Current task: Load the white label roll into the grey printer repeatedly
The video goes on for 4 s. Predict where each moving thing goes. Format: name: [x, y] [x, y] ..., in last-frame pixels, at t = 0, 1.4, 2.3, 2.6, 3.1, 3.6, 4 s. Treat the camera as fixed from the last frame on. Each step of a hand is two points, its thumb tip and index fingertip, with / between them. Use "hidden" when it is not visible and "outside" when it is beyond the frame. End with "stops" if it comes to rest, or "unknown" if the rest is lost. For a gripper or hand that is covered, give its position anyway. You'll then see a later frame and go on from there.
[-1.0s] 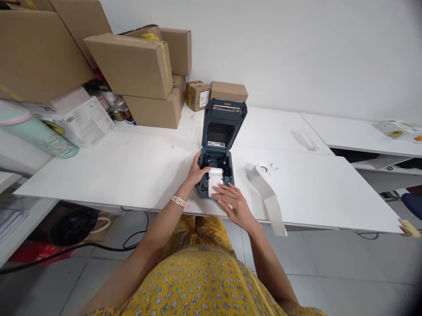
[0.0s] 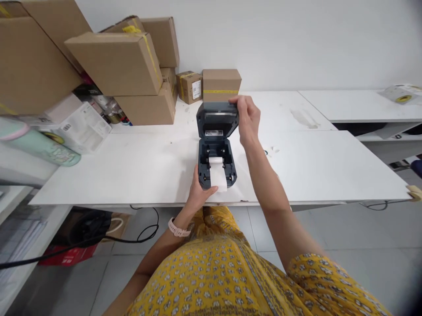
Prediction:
grey label printer with hinged lid: [217, 147] [218, 158] [218, 155] [218, 157] [218, 148] [217, 139] [217, 139]
left hand: [218, 186]/[197, 164] [212, 187]/[214, 199] [203, 184]/[206, 192] [197, 170]/[198, 162] [205, 151]/[199, 140] [206, 158]/[200, 144] [202, 160]/[198, 141]
right hand: [243, 95]/[229, 104] [228, 171]/[235, 160] [215, 170]/[214, 168] [228, 172]/[226, 160] [237, 115]/[249, 92] [217, 152]/[210, 154] [217, 161]/[207, 158]

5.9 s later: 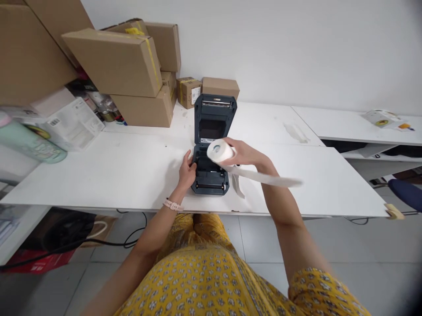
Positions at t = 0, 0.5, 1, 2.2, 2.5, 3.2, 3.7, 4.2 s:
grey label printer with hinged lid: [213, 147] [213, 147] [213, 147] [213, 147] [213, 147] [211, 165] stops
large white label roll: [220, 152] [209, 161] stops
left hand: [196, 164]/[191, 150] [195, 164]/[190, 150] [196, 164]/[192, 151] [197, 163]/[195, 154] [206, 180]/[193, 164] [200, 186]/[191, 170] [200, 178]/[194, 168] [200, 179]/[196, 169]
right hand: [223, 164]/[218, 146] [206, 170]/[203, 155] [203, 195]/[200, 180] [199, 203]/[199, 184] [213, 185]/[208, 172] [227, 165]/[224, 156] [223, 174]/[227, 163] [224, 173]/[230, 163]

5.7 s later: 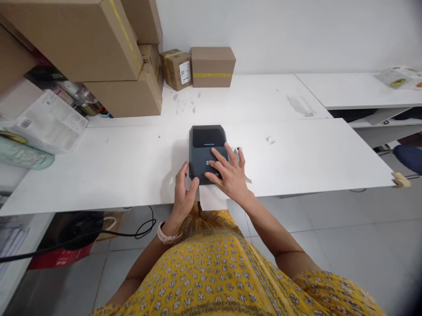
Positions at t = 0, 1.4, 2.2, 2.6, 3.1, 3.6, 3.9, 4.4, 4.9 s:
grey label printer with hinged lid: [208, 154] [207, 134] stops
small white label roll: [239, 152] [239, 152] [239, 152] [239, 152] [239, 152] [239, 152] [239, 153] [236, 151] [205, 158]
large white label roll: [207, 152] [207, 152] [229, 144] [276, 153] [258, 153] stops
left hand: [196, 179]/[187, 163] [195, 158]/[188, 141] [194, 158]/[184, 137] [194, 158]/[186, 138] [194, 158]/[187, 139] [194, 158]/[189, 140] stops
right hand: [206, 174]/[207, 165] [217, 95]/[220, 74] [234, 162]/[218, 125] [268, 163]/[273, 144] [278, 165]/[280, 152] [255, 170]/[249, 163] [239, 157]/[242, 148] [235, 151]/[232, 138] [206, 159]/[197, 154]

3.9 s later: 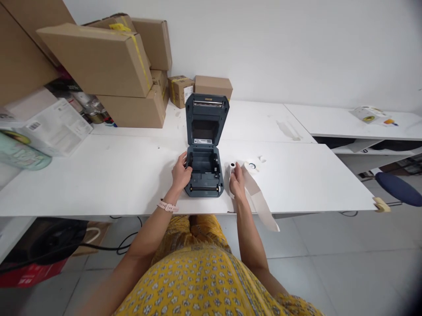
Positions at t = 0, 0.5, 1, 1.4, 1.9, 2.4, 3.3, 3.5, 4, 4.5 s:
small white label roll: [233, 168] [226, 166] [195, 172] [194, 173] [197, 173] [198, 172] [200, 172] stops
left hand: [190, 169]/[188, 152] [190, 170]/[188, 153] [191, 168]/[188, 153] [194, 166]/[189, 153] [194, 165]/[189, 152] [193, 166]/[190, 150] [190, 167]/[203, 166] stops
right hand: [232, 172]/[236, 164] [228, 166]/[226, 154] [201, 171]/[193, 166] [203, 171]/[195, 168] [198, 179]/[196, 169] [205, 176]/[197, 157] [197, 180]/[200, 151] [197, 180]/[198, 154] [202, 195]/[196, 187] [199, 196]/[195, 188]

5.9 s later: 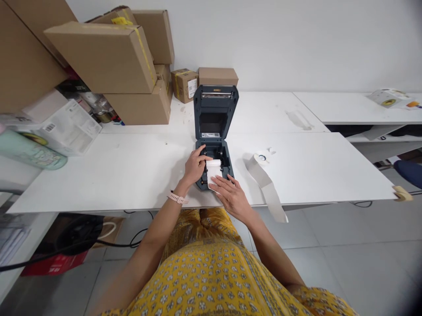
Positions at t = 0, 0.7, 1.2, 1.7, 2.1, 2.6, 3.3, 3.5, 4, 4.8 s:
grey label printer with hinged lid: [214, 140] [214, 140] [214, 162] [214, 161] [214, 162] [214, 161] [215, 160] [215, 160] [215, 154] [214, 144]
left hand: [201, 161]/[212, 160] [211, 179]/[193, 160] [214, 190]/[188, 167] [209, 173]/[198, 162] [201, 187]/[197, 185] [220, 190]/[216, 203] [195, 180]/[191, 169] [198, 180]/[194, 167] [199, 155]/[194, 144] [204, 162]/[199, 145]
right hand: [217, 193]/[207, 186] [249, 83]/[237, 81] [225, 166]/[228, 153] [225, 169]/[234, 157] [226, 169]/[233, 157] [226, 170]/[233, 157] [214, 175]/[213, 171] [223, 176]/[220, 166] [239, 128]/[246, 105] [225, 98]/[234, 72]

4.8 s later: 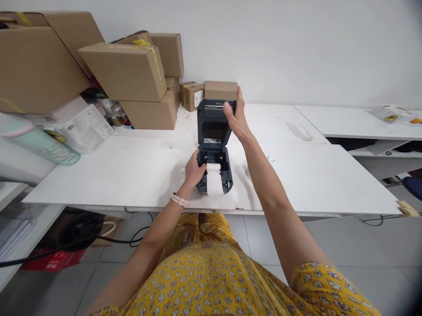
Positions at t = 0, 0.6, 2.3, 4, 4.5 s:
small white label roll: [214, 168] [211, 144] [241, 162] hidden hidden
large white label roll: [259, 167] [259, 167] [259, 167] [223, 151] [210, 161]
right hand: [225, 108]/[234, 86] [217, 142]/[211, 141] [246, 164]/[238, 156] [225, 165]/[222, 150] [209, 170]/[210, 157]

